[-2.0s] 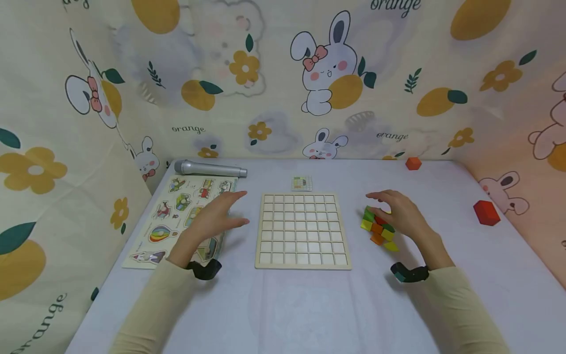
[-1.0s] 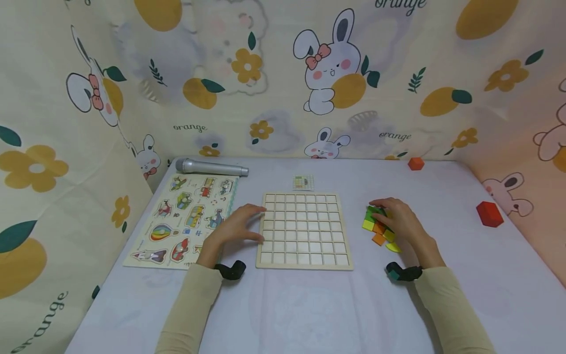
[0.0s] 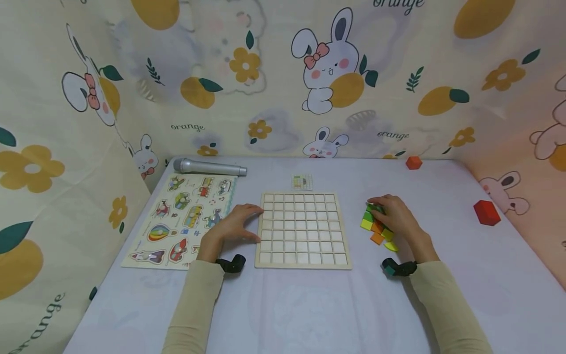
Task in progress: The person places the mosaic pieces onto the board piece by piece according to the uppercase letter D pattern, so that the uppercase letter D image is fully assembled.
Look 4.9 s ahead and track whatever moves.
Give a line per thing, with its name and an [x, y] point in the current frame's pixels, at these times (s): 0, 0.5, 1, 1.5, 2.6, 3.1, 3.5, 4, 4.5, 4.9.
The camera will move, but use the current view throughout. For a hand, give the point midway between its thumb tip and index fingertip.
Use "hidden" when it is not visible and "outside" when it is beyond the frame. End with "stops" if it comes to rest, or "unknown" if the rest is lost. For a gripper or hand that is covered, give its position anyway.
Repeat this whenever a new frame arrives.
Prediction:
light green square tile: [371, 207] [368, 205] [316, 198] [283, 205] [278, 205] stops
light green square tile: [368, 216] [368, 216] [368, 216] [368, 216] [368, 216] [368, 216] [368, 217] [368, 217] [366, 212] [335, 202]
right hand: [374, 207] [371, 205] [320, 198] [286, 204] [286, 205] [320, 199] [356, 205] [370, 217] [368, 214] [339, 203]

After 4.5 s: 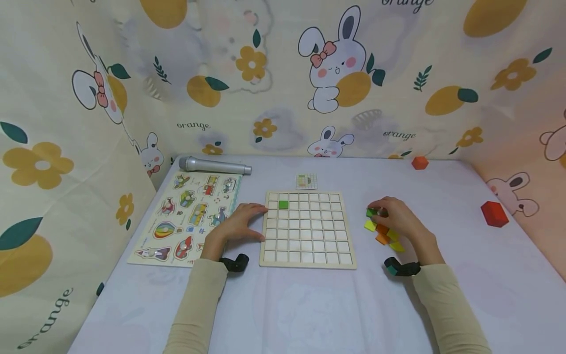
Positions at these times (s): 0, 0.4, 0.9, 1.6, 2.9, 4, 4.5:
light green square tile: [371, 212] [340, 202] [300, 202] [293, 205] stops
right hand: [374, 214] [344, 202] [305, 203] [299, 207] [342, 199] [399, 213] [399, 212]

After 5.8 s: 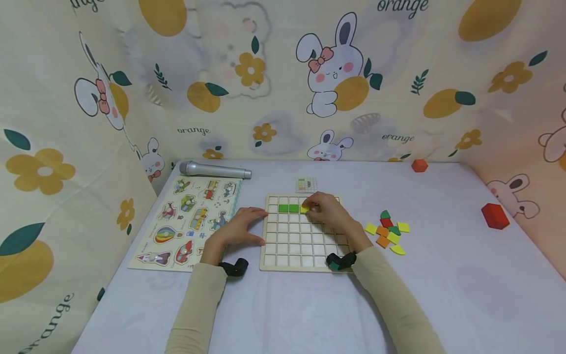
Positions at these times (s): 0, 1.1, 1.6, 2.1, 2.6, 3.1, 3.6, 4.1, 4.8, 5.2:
dark green quarter-circle tile: [385, 214] [385, 214] [385, 214] [385, 214] [387, 213] [386, 210] [339, 206] [316, 215] stops
right hand: [310, 209] [317, 204] [363, 201] [391, 213] [389, 215] [387, 213] [342, 206] [318, 215] [318, 218] [327, 214]

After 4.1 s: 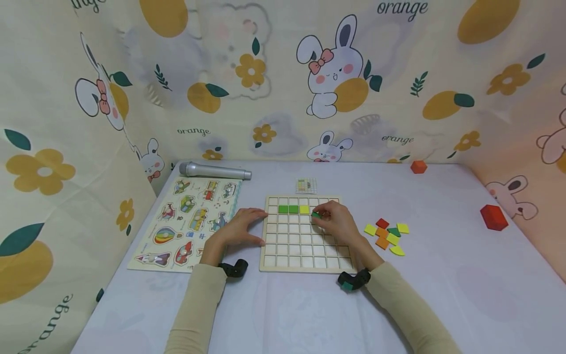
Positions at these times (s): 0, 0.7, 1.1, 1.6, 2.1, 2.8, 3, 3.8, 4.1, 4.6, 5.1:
red square tile: [382, 223] [382, 223] [382, 223] [382, 223] [382, 222] [372, 215] [358, 213] [317, 228] stops
right hand: [318, 216] [318, 219] [327, 215] [369, 212] [382, 222] [374, 218] [359, 215] [322, 230] [323, 231] [328, 222] [370, 219]

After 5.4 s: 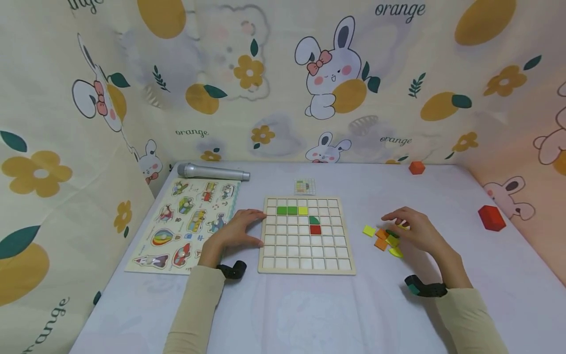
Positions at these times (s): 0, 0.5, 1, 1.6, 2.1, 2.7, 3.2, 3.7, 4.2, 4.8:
dark green quarter-circle tile: [392, 233] [392, 232] [392, 229] [343, 228] [316, 241] stops
right hand: [391, 223] [399, 233] [397, 231] [350, 229] [321, 241] [322, 239] [321, 240] [336, 230] [371, 223] [395, 226]

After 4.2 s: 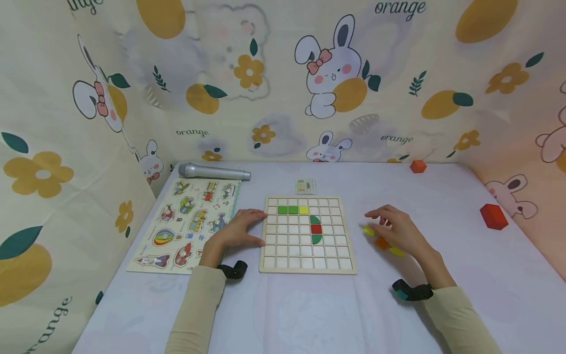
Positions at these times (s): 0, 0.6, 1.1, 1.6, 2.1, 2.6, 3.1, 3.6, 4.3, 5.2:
yellow quarter-circle tile: [397, 252] [397, 252] [396, 249] [391, 244] [325, 243] [305, 251] stops
right hand: [372, 222] [395, 225] [401, 251] [393, 247] [329, 246] [310, 254] [311, 253] [321, 240] [379, 227] [384, 230]

